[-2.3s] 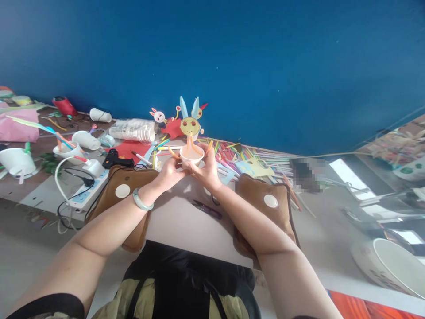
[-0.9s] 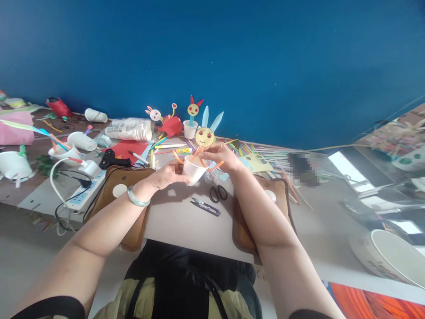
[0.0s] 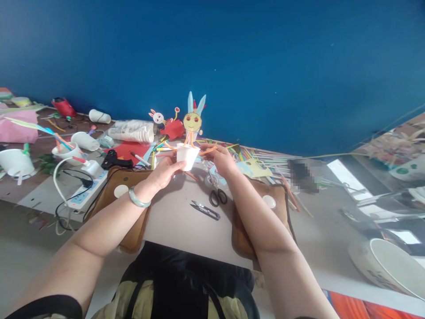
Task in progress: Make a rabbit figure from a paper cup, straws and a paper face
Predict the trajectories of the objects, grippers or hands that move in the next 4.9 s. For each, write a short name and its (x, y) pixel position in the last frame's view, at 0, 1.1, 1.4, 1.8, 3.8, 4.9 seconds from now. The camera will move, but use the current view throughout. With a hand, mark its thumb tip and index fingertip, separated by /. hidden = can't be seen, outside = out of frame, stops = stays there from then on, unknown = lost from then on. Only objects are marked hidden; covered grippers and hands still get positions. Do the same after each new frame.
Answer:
paper cup rabbit with blue ears: (187, 156) (190, 156) (190, 157) (189, 158) (184, 156) (194, 174)
left hand: (189, 161)/(188, 153) (177, 150)/(180, 153) (176, 149)/(174, 155) (175, 148)/(175, 156) (185, 156)/(187, 150) (194, 174)/(200, 167)
right hand: (204, 148)/(200, 148) (188, 157)/(187, 151) (188, 160)/(187, 149) (187, 161)/(188, 149) (200, 156)/(194, 137) (198, 161)/(198, 160)

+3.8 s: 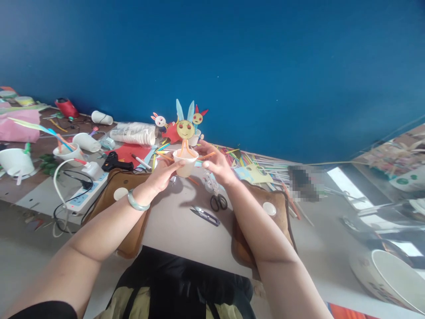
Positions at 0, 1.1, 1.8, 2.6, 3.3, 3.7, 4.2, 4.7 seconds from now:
paper cup rabbit with blue ears: (185, 160) (195, 178) (195, 179) (183, 159) (183, 160) (184, 161) stops
left hand: (187, 160)/(188, 154) (195, 178)/(201, 172) (194, 175)/(200, 173) (182, 156)/(186, 151) (183, 156)/(188, 152) (184, 157)/(188, 153) (184, 158)/(189, 152) (186, 163)/(190, 156)
right hand: (202, 161)/(196, 141) (199, 166)/(199, 165) (199, 166)/(197, 165) (198, 156)/(197, 157) (197, 152)/(197, 159) (198, 152)/(199, 161) (198, 158)/(197, 145) (203, 156)/(205, 138)

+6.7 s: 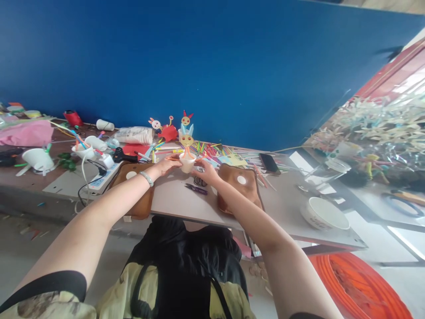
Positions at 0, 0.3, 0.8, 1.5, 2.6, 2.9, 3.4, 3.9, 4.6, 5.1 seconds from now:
left hand: (182, 165)/(186, 155) (181, 163)/(185, 152) (180, 158)/(182, 149) (180, 164)/(188, 155) (185, 169)/(189, 154) (184, 164)/(187, 155) (184, 167)/(188, 156) (182, 162)/(183, 154) (184, 162)/(182, 159) (182, 154)/(181, 159)
right hand: (191, 172)/(192, 163) (188, 170)/(192, 162) (191, 169)/(193, 160) (189, 169)/(190, 165) (188, 171)/(190, 163) (187, 172)/(188, 168) (187, 172)/(189, 170) stops

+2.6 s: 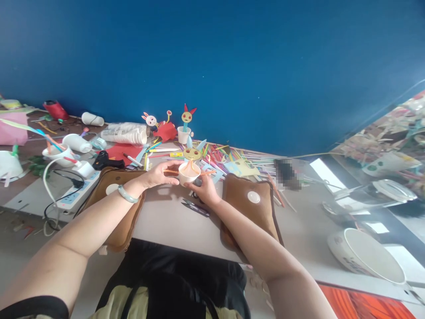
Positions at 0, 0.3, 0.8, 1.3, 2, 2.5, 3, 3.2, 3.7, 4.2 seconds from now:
left hand: (180, 184)/(187, 164) (179, 177)/(184, 165) (179, 182)/(185, 166) (177, 174)/(179, 162) (179, 175)/(178, 169) (177, 165)/(176, 170) (179, 171)/(178, 169) (183, 184)/(185, 174) (183, 178)/(186, 172) (183, 179)/(187, 171)
right hand: (185, 184)/(188, 173) (184, 185)/(186, 179) (184, 185)/(186, 181) (184, 184)/(190, 178) (184, 184)/(189, 179) (184, 184)/(190, 181) (184, 185)/(189, 178) (183, 186)/(189, 177) (186, 180)/(190, 176) (198, 172)/(198, 175)

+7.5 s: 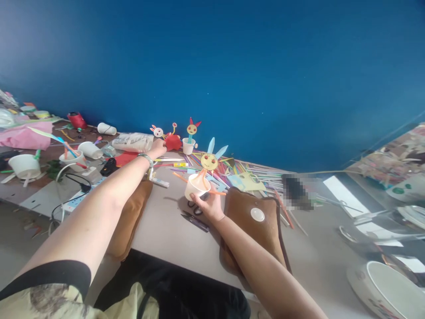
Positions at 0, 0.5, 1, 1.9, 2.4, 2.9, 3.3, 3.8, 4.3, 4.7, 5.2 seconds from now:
paper cup rabbit with blue ears: (198, 186) (198, 186) (196, 187) (195, 186) (189, 189) (189, 189) (190, 182) (183, 174) (188, 181) (185, 178) (178, 167)
small red paper piece: (173, 143) (171, 136) (144, 163) (147, 166) stops
left hand: (166, 150)/(167, 150) (163, 141)/(162, 142) (147, 156)/(148, 154) (192, 193)/(194, 174) (195, 199)/(194, 183) (194, 199)/(193, 183) (190, 187)/(196, 178) (182, 171)/(186, 171) (189, 194)/(193, 178) (188, 187)/(192, 177) (179, 169)/(182, 165)
right hand: (191, 193)/(196, 182) (192, 192)/(196, 182) (190, 193)/(194, 184) (189, 193)/(193, 182) (184, 200)/(190, 187) (183, 198)/(190, 185) (189, 192)/(197, 183) (188, 193)/(190, 192) (191, 194)/(190, 195) (191, 191)/(191, 193) (195, 204)/(194, 203)

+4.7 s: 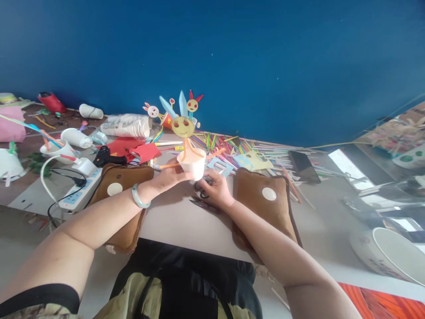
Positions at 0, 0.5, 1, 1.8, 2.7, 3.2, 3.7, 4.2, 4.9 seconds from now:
paper cup rabbit with blue ears: (193, 163) (182, 151) (179, 149) (179, 149) (176, 146) (171, 142) (179, 149) stops
black-handled scissors: (203, 187) (203, 187) (203, 187) (203, 184) (214, 178) (212, 167) (205, 173) stops
dark thread snips: (206, 206) (206, 206) (201, 208) (193, 209) stops
left hand: (197, 173)/(199, 161) (184, 153)/(186, 149) (179, 147)/(183, 146) (179, 148)/(184, 144) (176, 146)/(182, 138) (164, 134)/(175, 138) (172, 143)/(184, 145) (178, 146)/(187, 147) (176, 145)/(185, 147)
right hand: (199, 176)/(198, 178) (203, 189)/(201, 188) (210, 211)/(208, 209) (196, 193)/(200, 188) (221, 184)/(219, 179) (219, 172)/(220, 170) (208, 177)/(212, 168) (210, 174)/(211, 170) (209, 173)/(210, 173)

